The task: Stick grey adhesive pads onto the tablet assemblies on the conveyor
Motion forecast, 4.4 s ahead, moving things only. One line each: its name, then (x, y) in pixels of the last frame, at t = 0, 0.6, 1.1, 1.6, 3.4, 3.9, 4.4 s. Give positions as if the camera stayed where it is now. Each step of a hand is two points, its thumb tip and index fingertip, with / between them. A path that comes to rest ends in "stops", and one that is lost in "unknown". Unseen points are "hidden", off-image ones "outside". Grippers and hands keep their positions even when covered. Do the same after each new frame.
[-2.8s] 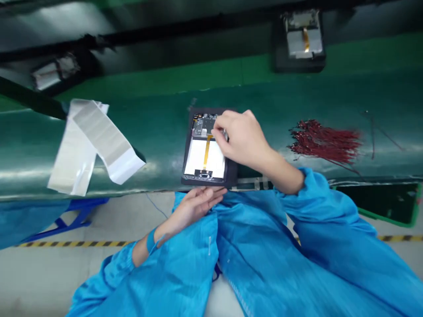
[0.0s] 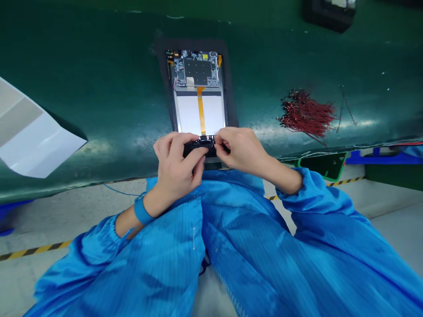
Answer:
white backing sheet of grey adhesive pads: (32, 137) (32, 137) (51, 122) (70, 107) (87, 145) hidden hidden
left hand: (200, 158)/(207, 152) (208, 154)/(217, 149) unknown
right hand: (220, 146)/(219, 150) (221, 142)/(221, 146) (249, 112)/(243, 114) (106, 165)/(103, 120) (99, 145)/(99, 148) unknown

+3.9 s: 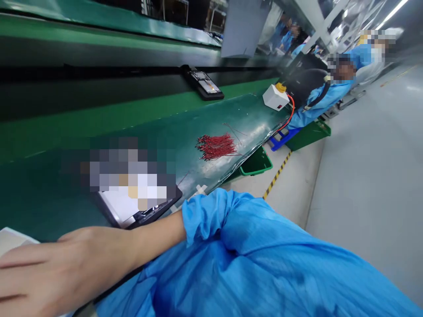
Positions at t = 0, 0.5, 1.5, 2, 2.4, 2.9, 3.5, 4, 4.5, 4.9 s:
grey adhesive pad: hidden (13, 240) (138, 221) (139, 220) (139, 221) (141, 220) (142, 219) (143, 218) (146, 216) (142, 217)
grey adhesive pad: hidden hidden (128, 253) (140, 246) (154, 232) (155, 235) (155, 237) (154, 237) (135, 232) (118, 227)

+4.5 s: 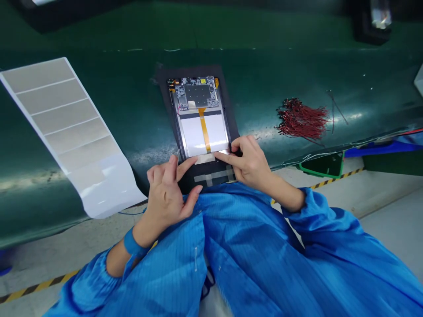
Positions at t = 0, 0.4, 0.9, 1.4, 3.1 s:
open tablet assembly on black foam tray: (69, 9) (69, 9) (69, 9) (69, 9) outside
white backing sheet of grey adhesive pads: (71, 135) (71, 135) (71, 135) (71, 135) (14, 124)
grey adhesive pad: (197, 168) (186, 156) (171, 140) (176, 149) outside
left hand: (200, 185)/(196, 159) (200, 186)/(194, 160) (187, 165)/(175, 134) (185, 167)/(183, 147) (77, 153)/outside
right hand: (230, 155)/(212, 154) (228, 158)/(208, 156) (201, 158)/(202, 159) (205, 155)/(203, 160) (139, 1)/outside

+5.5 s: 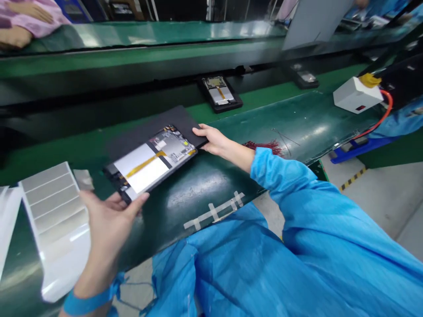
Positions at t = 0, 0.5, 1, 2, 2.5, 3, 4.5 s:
open tablet assembly on black foam tray: (155, 157) (180, 192) (183, 192) (180, 178) stops
grey adhesive pad: (83, 180) (114, 199) (138, 213) (181, 216) (180, 222) (182, 220) (187, 216)
left hand: (159, 194)/(110, 185) (181, 230)/(144, 212) (186, 227)/(132, 209) (163, 242)/(150, 219) (178, 239)/(178, 223) (181, 235)/(183, 220) (180, 231)/(183, 215)
right hand: (191, 130)/(195, 128) (199, 171)/(194, 151) (202, 180)/(192, 154) (187, 210)/(193, 210) (189, 217)/(191, 219) (193, 216)/(193, 219) (199, 219)/(192, 212)

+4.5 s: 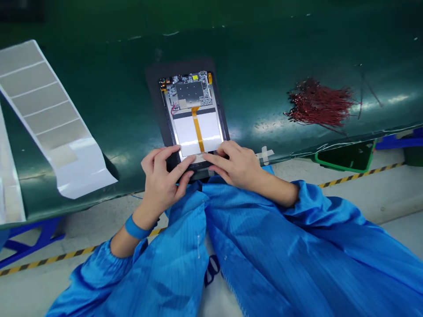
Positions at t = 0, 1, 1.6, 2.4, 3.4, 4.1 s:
grey adhesive pad: (199, 158) (204, 142) stops
left hand: (188, 172)/(193, 157) (195, 161)/(192, 138) (187, 155)/(188, 148) (203, 157)/(206, 148) (209, 151)/(209, 148) (204, 160)/(213, 150)
right hand: (212, 166)/(204, 156) (286, 111)/(281, 112) (282, 117)/(279, 119) (279, 119)/(275, 124) (230, 141)/(232, 145) (231, 143)/(231, 146)

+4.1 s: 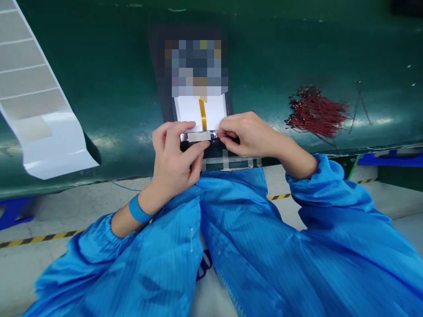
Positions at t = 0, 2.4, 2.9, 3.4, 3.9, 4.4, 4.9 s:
open tablet assembly on black foam tray: (197, 91) outside outside stops
open tablet assembly on black foam tray: hidden hidden hidden outside (208, 101) (194, 103) (202, 101)
right hand: (228, 140)/(227, 144) outside unknown

